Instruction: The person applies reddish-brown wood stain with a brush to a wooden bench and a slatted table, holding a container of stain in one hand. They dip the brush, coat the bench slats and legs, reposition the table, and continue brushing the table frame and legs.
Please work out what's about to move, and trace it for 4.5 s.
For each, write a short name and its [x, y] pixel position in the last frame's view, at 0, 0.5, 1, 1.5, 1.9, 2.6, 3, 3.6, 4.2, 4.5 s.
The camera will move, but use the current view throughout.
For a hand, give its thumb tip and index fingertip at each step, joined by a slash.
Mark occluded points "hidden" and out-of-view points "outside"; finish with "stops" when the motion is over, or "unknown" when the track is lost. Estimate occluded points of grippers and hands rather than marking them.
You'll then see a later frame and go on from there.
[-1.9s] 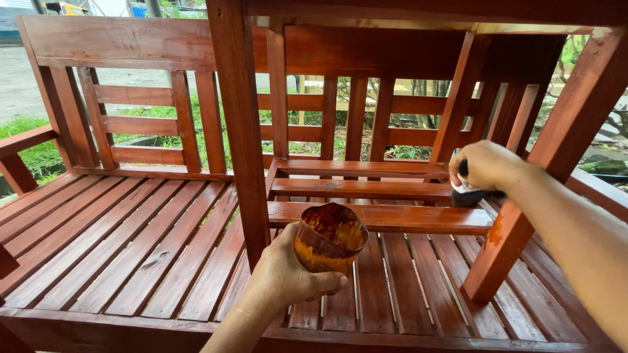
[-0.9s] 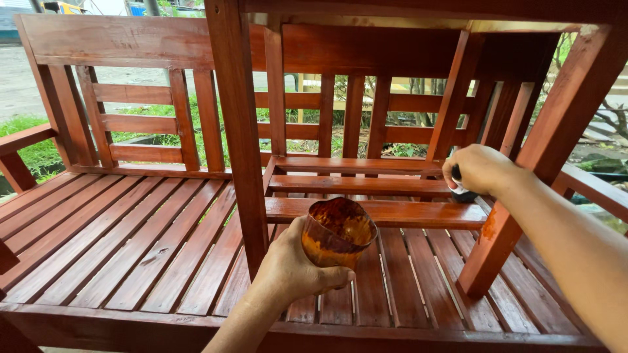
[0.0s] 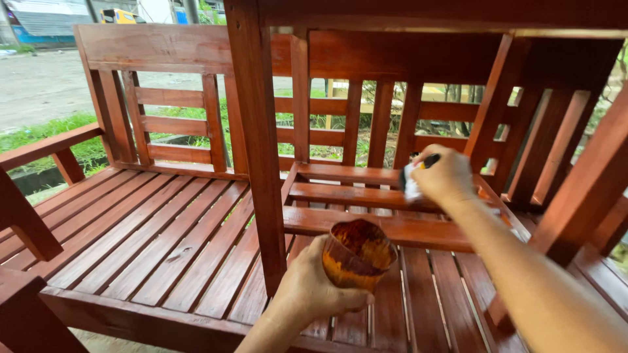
black-handled brush wrapped in white cloth: [412, 179] [322, 186] [313, 191] [320, 189] [337, 153] [312, 169] [348, 171] [473, 181] [341, 167] [305, 168]
stained plastic container of wood stain: [357, 257] [330, 256] [326, 261] [326, 263] [316, 264] [311, 266] [335, 266] [366, 271] [334, 269] [325, 273]
left hand: [367, 299]/[336, 246] [335, 300]/[310, 242] [328, 304]/[304, 244] [325, 310]/[302, 246] [317, 310]/[296, 245] [310, 311]/[289, 248] [333, 312]/[310, 243] [368, 321]/[347, 251] [332, 316]/[312, 250] [322, 318]/[303, 255]
right hand: [413, 174]/[416, 164] [324, 186]/[326, 176] [316, 190]/[319, 182] [330, 192]/[326, 182] [340, 153]/[344, 145] [308, 172]/[308, 164] [349, 166]/[354, 159] [476, 171]/[480, 171] [340, 163]/[338, 156] [304, 165]/[305, 158]

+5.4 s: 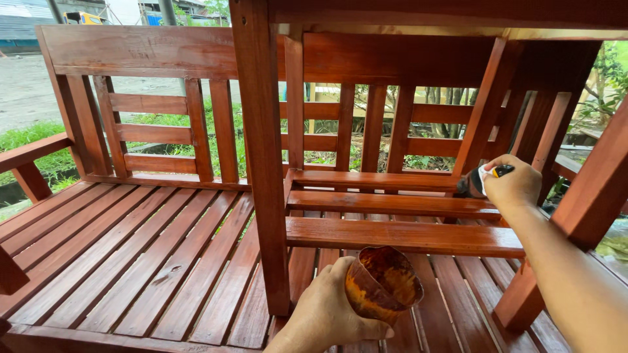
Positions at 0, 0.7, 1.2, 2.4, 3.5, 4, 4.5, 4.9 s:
black-handled brush wrapped in white cloth: [480, 180] [493, 172] [427, 175] [358, 162] [406, 158] [304, 162] [306, 172] [297, 191]
stained plastic container of wood stain: [383, 284] [381, 278] [370, 280] [334, 280] [342, 280] [316, 284] [323, 286] [346, 288]
left hand: [390, 337]/[358, 267] [388, 330]/[352, 257] [378, 330]/[349, 261] [339, 326]/[310, 262] [345, 327]/[318, 264] [320, 332]/[292, 268] [328, 330]/[299, 263] [350, 342]/[318, 264]
right hand: [482, 169]/[485, 167] [499, 167]/[502, 159] [430, 168]/[434, 159] [361, 154]/[366, 144] [406, 149]/[409, 140] [296, 161]/[299, 155] [297, 168]/[299, 162] [301, 175]/[301, 170]

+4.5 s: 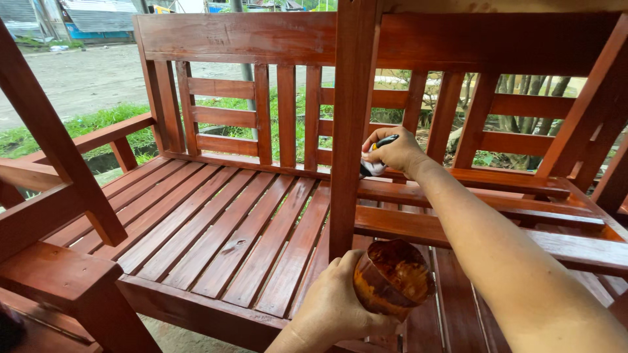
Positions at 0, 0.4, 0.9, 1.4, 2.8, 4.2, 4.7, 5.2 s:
black-handled brush wrapped in white cloth: [372, 162] [363, 181] [385, 162] [525, 175] [381, 148] [417, 146] [378, 149] [373, 120]
stained plastic container of wood stain: [391, 279] [417, 285] [428, 288] [475, 293] [415, 285] [413, 285] [397, 278] [396, 265]
left hand: [397, 325]/[364, 253] [421, 341]/[385, 256] [432, 347]/[396, 256] outside/[442, 260] [425, 347]/[379, 260] [422, 341]/[380, 262] [406, 326]/[371, 264] [406, 313]/[361, 240]
right hand: [363, 157]/[365, 151] [369, 164]/[369, 159] [390, 154]/[395, 150] [529, 162]/[536, 158] [386, 133]/[391, 129] [412, 144]/[412, 134] [376, 149]/[375, 144] [375, 123]/[371, 121]

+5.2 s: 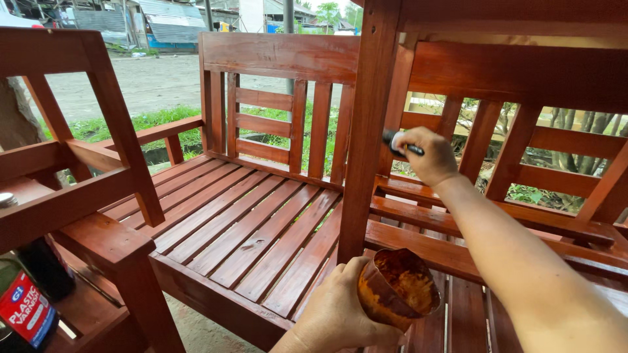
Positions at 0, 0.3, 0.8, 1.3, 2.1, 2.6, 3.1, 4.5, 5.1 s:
black-handled brush wrapped in white cloth: [398, 143] [410, 77] [408, 71] [395, 150] [395, 173] [397, 171] [406, 168] [387, 181] [420, 193]
stained plastic container of wood stain: [397, 287] [395, 284] [399, 278] [406, 284] [411, 297] [405, 301] [395, 299] [413, 305] [460, 333]
left hand: [399, 336]/[368, 258] [395, 334]/[370, 256] [402, 325]/[381, 264] [405, 329]/[379, 257] [410, 348]/[380, 266] outside/[376, 277] outside/[374, 275] outside/[385, 276] outside/[421, 289]
right hand: [400, 147]/[396, 145] [406, 95]/[405, 91] [404, 86]/[401, 83] [400, 161]/[389, 163] [390, 172]/[387, 164] [391, 171]/[390, 163] [401, 166]/[398, 160] [381, 180]/[382, 171] [427, 185]/[429, 180]

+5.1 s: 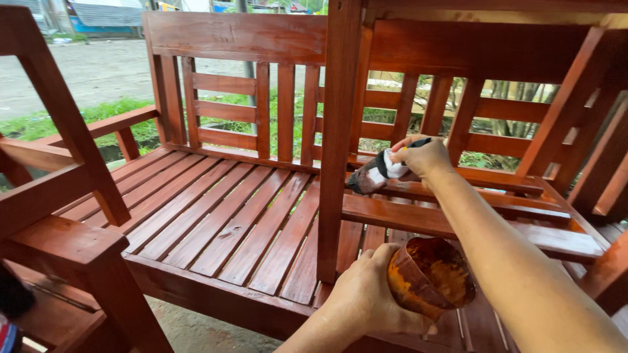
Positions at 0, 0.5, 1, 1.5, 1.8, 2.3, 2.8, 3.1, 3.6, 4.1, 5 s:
black-handled brush wrapped in white cloth: [386, 165] [544, 188] [505, 180] [369, 153] [388, 160] [383, 172] [545, 199] [598, 202] [495, 218] [367, 216] [625, 289]
stained plastic container of wood stain: [430, 277] [440, 292] [418, 305] [392, 308] [388, 307] [418, 327] [454, 343] [441, 340] [389, 323] [340, 298] [391, 305]
left hand: [428, 335]/[395, 247] outside/[412, 265] outside/[395, 272] outside/[375, 281] outside/[369, 277] outside/[393, 284] outside/[423, 298] outside/[417, 296] outside/[363, 284] [340, 345]/[329, 285] outside/[379, 280]
right hand: [392, 158]/[393, 152] [549, 175]/[551, 170] [492, 165]/[498, 161] [364, 141]/[363, 136] [391, 146]/[396, 142] [390, 158]/[395, 155] [556, 187]/[569, 182] [610, 193]/[603, 187] [499, 201]/[501, 197] [374, 212]/[383, 211] outside

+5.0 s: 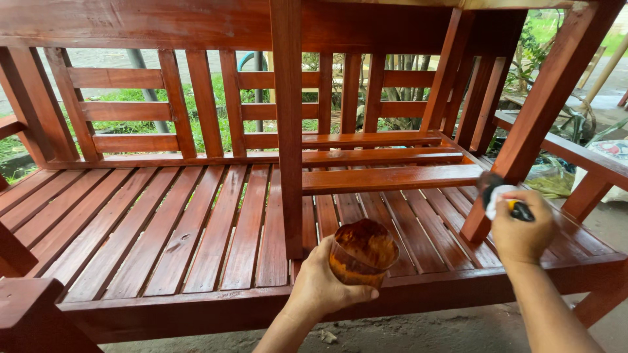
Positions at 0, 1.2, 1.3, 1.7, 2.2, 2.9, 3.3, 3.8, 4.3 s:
black-handled brush wrapped in white cloth: [499, 198] [371, 260] [374, 258] [389, 249] [435, 224] [441, 198] [441, 188] [439, 181] [447, 178]
stained plastic container of wood stain: [362, 255] [358, 259] [359, 251] [369, 249] [383, 249] stops
left hand: [376, 294]/[345, 239] [376, 291]/[348, 229] [373, 286]/[342, 228] [387, 279]/[364, 239] [395, 284]/[365, 237] [365, 229]/[333, 185] [328, 173]/[298, 126] [357, 95]/[331, 22] [317, 148]/[244, 120]
right hand: [502, 201]/[508, 202] [373, 269]/[373, 259] [377, 268]/[375, 259] [398, 264]/[389, 260] [444, 226]/[447, 221] [473, 200]/[462, 197] [473, 192]/[457, 187] [471, 188]/[454, 184] [478, 187]/[461, 182]

